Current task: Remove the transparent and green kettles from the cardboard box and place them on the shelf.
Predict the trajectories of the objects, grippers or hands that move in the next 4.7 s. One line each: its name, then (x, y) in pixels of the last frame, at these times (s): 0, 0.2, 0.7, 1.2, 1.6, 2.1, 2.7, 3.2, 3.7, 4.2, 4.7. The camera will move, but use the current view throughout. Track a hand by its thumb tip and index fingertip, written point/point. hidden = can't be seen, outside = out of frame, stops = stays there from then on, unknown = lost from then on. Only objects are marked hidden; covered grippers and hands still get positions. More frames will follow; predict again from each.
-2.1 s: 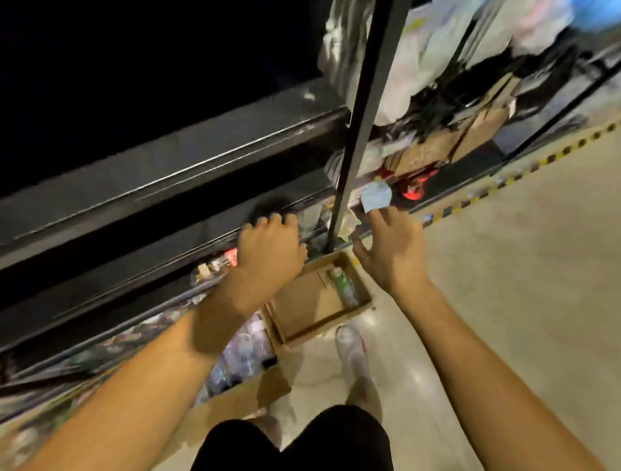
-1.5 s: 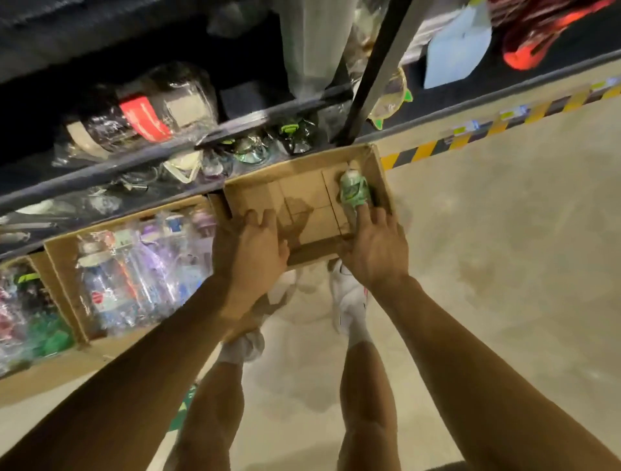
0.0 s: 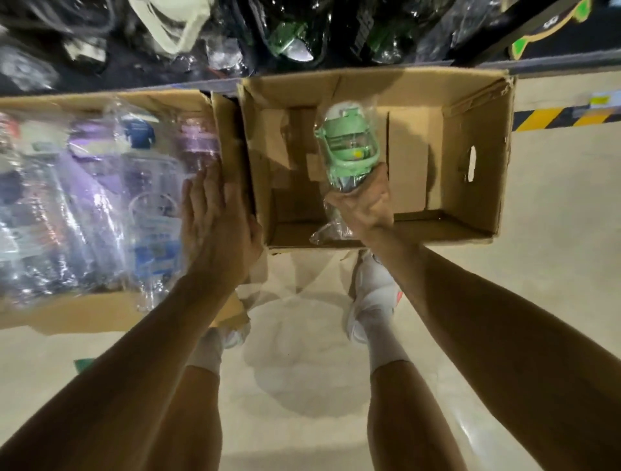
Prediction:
green kids' bottle with loop handle: (346, 167) (315, 169) (276, 188) (77, 183) hidden hidden hidden hidden hidden hidden hidden
clear bottle with white lid and blue button: (147, 204) (147, 204) (147, 196) outside hidden hidden hidden hidden hidden hidden hidden
left hand: (261, 211)/(233, 166) (202, 208)/(165, 163) (195, 217)/(124, 203) outside unknown
right hand: (324, 185)/(360, 157) (288, 206)/(331, 172) (243, 230)/(294, 185) (53, 350)/(79, 164) unknown

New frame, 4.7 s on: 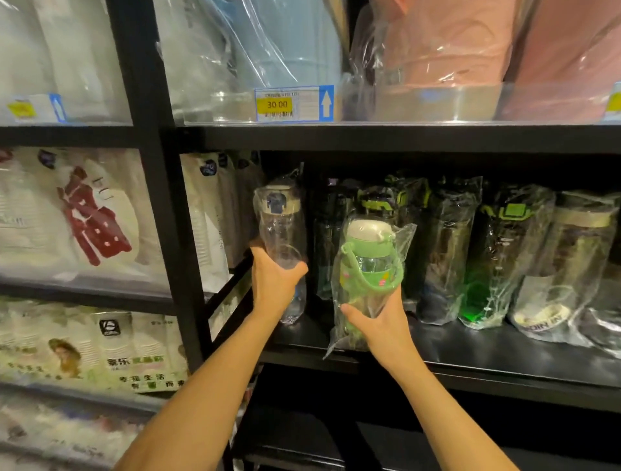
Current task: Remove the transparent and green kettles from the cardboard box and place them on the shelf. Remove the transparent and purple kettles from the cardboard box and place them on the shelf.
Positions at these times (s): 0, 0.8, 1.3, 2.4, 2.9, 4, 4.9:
green kids' bottle with loop handle: (367, 282) (360, 271) (359, 270) (283, 266) (285, 264) hidden hidden
clear bottle with white lid and blue button: (283, 251) (283, 247) (285, 229) stops
left hand: (305, 265)/(271, 248) (297, 290)/(266, 275) (281, 307)/(258, 286) (274, 356)/(253, 337) (273, 357)/(252, 340) outside outside
right hand: (341, 306)/(375, 264) (335, 299)/(367, 258) (334, 302)/(362, 260) (263, 303)/(291, 275) (260, 300)/(297, 280) outside outside

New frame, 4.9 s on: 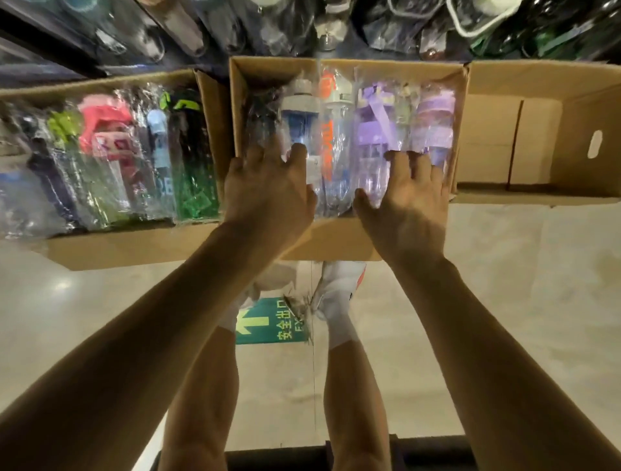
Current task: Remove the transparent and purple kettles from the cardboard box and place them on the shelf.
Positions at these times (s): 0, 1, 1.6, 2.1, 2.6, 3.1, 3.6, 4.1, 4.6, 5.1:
clear bottle with cream lid and red round label: (301, 141) (299, 148) (369, 15) hidden hidden hidden hidden hidden hidden hidden
purple bottle with strap: (375, 141) (375, 148) outside hidden hidden hidden hidden hidden hidden hidden
left hand: (308, 185)/(290, 144) (330, 155)/(297, 143) (578, 65)/outside unknown
right hand: (371, 174)/(398, 159) (350, 165)/(383, 159) outside unknown

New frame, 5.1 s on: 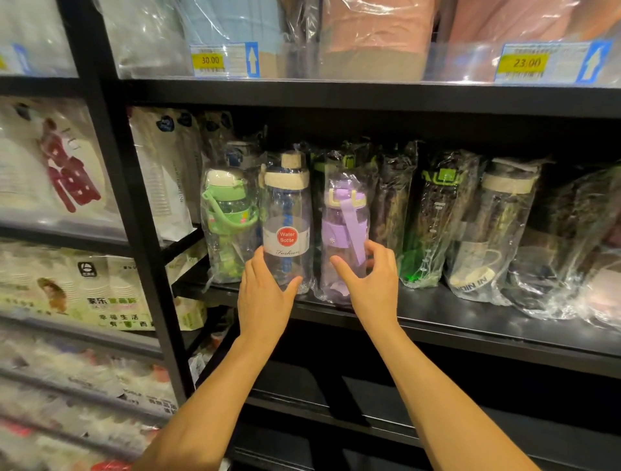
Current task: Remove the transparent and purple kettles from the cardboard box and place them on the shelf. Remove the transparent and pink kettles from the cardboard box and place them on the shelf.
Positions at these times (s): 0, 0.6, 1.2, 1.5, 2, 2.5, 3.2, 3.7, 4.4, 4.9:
left hand: (301, 276)/(258, 246) (295, 273)/(259, 246) (292, 302)/(279, 295) (358, 353)/(337, 333) outside outside outside outside outside outside
right hand: (335, 257)/(358, 243) (328, 262)/(351, 243) (358, 300)/(372, 283) (420, 354)/(439, 335) outside outside outside outside outside outside

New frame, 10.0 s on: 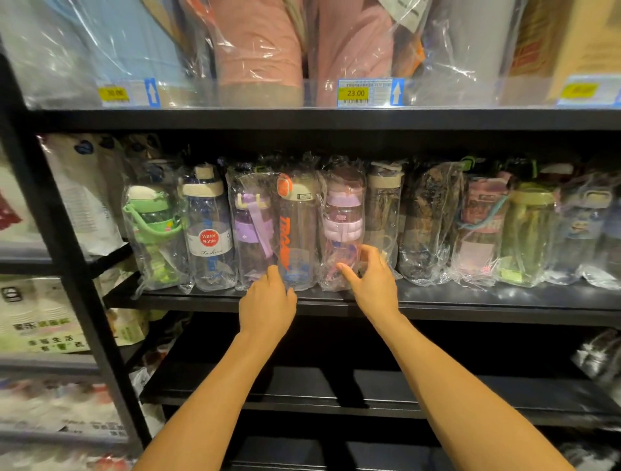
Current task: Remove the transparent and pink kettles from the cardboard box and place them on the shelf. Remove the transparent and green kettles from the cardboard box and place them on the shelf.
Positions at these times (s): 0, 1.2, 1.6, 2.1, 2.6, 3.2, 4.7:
smoky transparent bottle with dark lid: hidden outside outside outside outside outside (368, 470)
left hand: (291, 285)/(277, 274) outside outside outside outside outside outside
right hand: (337, 263)/(355, 252) outside outside outside outside outside outside

